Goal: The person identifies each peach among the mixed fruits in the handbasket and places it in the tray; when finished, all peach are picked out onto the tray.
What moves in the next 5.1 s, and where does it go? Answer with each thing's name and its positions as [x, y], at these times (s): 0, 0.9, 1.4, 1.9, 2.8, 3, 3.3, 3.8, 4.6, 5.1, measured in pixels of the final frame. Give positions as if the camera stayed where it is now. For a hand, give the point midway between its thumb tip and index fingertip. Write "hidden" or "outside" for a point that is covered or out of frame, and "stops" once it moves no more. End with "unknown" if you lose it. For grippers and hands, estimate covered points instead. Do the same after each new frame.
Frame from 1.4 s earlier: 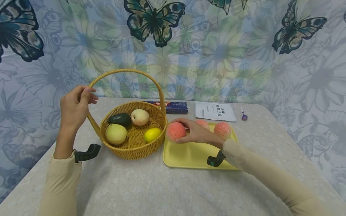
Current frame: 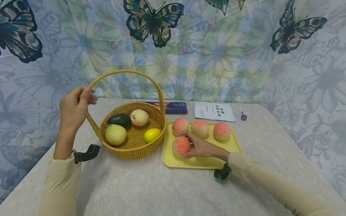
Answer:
pink and cream peach: [139, 118] [139, 118] [139, 118] [139, 118] [139, 118] [139, 118] [139, 118] [139, 121] [137, 125] [137, 129]
right hand: [176, 145] [173, 138] [154, 117] [138, 110] [129, 106] [130, 108] [131, 111] [132, 118] [134, 123] [135, 113]

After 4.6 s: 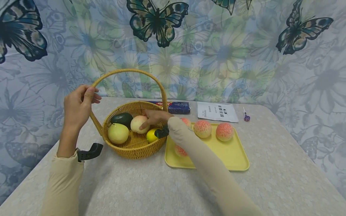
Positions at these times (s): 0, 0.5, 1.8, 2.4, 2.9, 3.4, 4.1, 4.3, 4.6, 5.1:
pink and cream peach: [140, 124] [140, 128] [142, 123] [148, 120] [157, 125] [173, 130] [197, 135] [200, 137] [203, 140] [205, 146]
right hand: [137, 122] [137, 113] [137, 120] [145, 117] [154, 122] [170, 126] [193, 131] [195, 133] [199, 136] [201, 142]

